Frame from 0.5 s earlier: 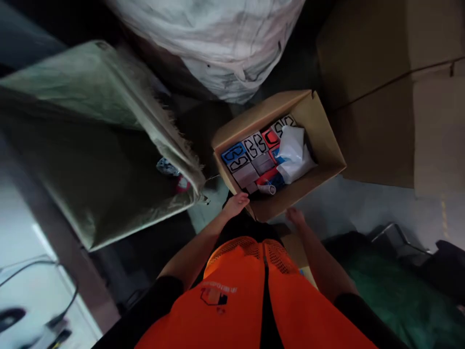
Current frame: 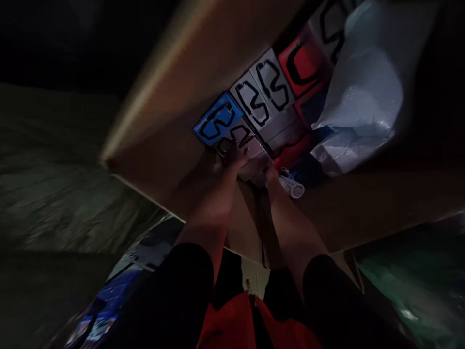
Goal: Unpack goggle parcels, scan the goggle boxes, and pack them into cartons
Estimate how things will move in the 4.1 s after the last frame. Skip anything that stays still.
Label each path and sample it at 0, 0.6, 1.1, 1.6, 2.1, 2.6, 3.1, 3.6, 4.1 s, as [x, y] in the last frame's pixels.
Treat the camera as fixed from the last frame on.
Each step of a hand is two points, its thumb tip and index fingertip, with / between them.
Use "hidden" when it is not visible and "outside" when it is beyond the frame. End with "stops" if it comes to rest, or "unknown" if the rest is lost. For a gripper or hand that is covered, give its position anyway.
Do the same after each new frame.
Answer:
white and pink goggle box: [240, 206] [254, 155] hidden outside outside outside outside outside outside
white and pink goggle box: [280, 136] [277, 160] hidden outside outside outside outside outside outside

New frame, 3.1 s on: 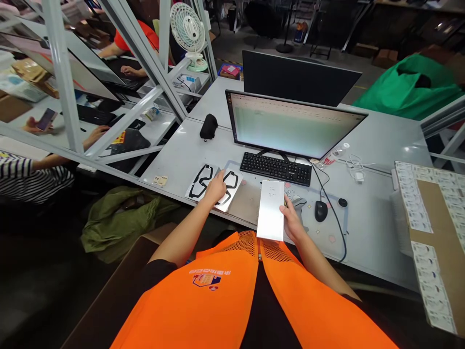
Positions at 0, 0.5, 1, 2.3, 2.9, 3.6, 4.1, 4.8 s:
white and pink goggle box: [201, 182] [201, 182] [201, 182] [201, 182] [201, 182] [211, 174] [261, 196] [180, 173]
white and pink goggle box: [271, 210] [268, 206] [264, 200] [156, 160] [169, 171] [172, 162] stops
gray handheld barcode scanner: [299, 207] [299, 207] [297, 208] [303, 206] [300, 212] [306, 200] [309, 193] [303, 192]
left hand: [224, 183]/[224, 170] [269, 209]/[253, 185] [265, 209]/[250, 182] [170, 166]/[130, 137] [183, 165]/[168, 157] [208, 189]/[200, 163] [250, 211]/[260, 188] [188, 178]/[178, 163]
right hand: [280, 205]/[282, 194] [269, 209]/[279, 193] [292, 219]/[302, 212] [298, 211]/[304, 210] [294, 217]/[304, 217] [304, 203]/[302, 209] [322, 197]/[312, 208] [304, 194]/[304, 205]

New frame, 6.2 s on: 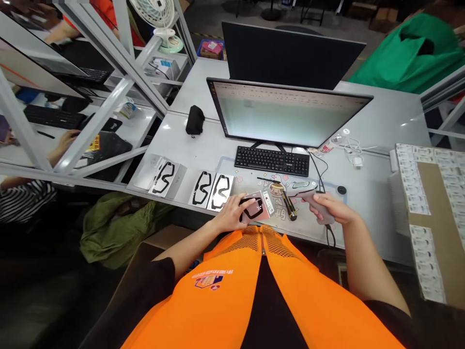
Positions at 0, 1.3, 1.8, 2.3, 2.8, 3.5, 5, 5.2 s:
white and pink goggle box: [256, 206] [140, 167] [134, 170] stops
white and pink goggle box: [201, 188] [201, 188] [201, 188] [203, 187] [197, 183] [232, 186] [178, 181] [177, 185]
gray handheld barcode scanner: [305, 191] [293, 193] [289, 192] [293, 195] [299, 199] [303, 195] [286, 191] [286, 190]
left hand: [247, 220]/[255, 200] [151, 172]/[131, 158] [179, 174]/[168, 162] [210, 189]/[200, 179] [202, 190]/[189, 172] [227, 191]/[229, 183] [189, 189]/[179, 177] [224, 196]/[211, 182]
right hand: [311, 195]/[303, 202] [293, 195]/[296, 207] [287, 194]/[293, 206] [293, 199]/[298, 210] [302, 204]/[302, 213] [311, 206]/[297, 208] [287, 201]/[289, 207] [286, 199]/[288, 204]

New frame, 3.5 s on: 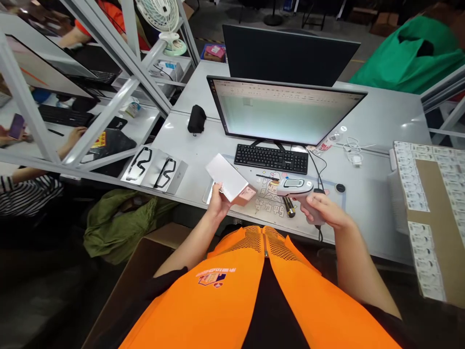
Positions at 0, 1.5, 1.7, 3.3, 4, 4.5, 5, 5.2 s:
white and pink goggle box: [210, 193] [210, 193] [219, 185] [229, 184] [198, 184] stops
white and pink goggle box: [230, 180] [179, 177] [176, 181] stops
gray handheld barcode scanner: [298, 189] [282, 186] [282, 184] [272, 187] [294, 193] [296, 198] stops
left hand: [224, 184]/[226, 177] [189, 185]/[180, 173] [222, 192]/[210, 178] [230, 187]/[221, 183] [202, 193]/[195, 179] [233, 192]/[230, 184] stops
right hand: [304, 197]/[292, 201] [282, 193]/[285, 201] [281, 192]/[284, 198] [274, 197]/[274, 195] [291, 202]/[298, 195] [310, 199]/[319, 192] stops

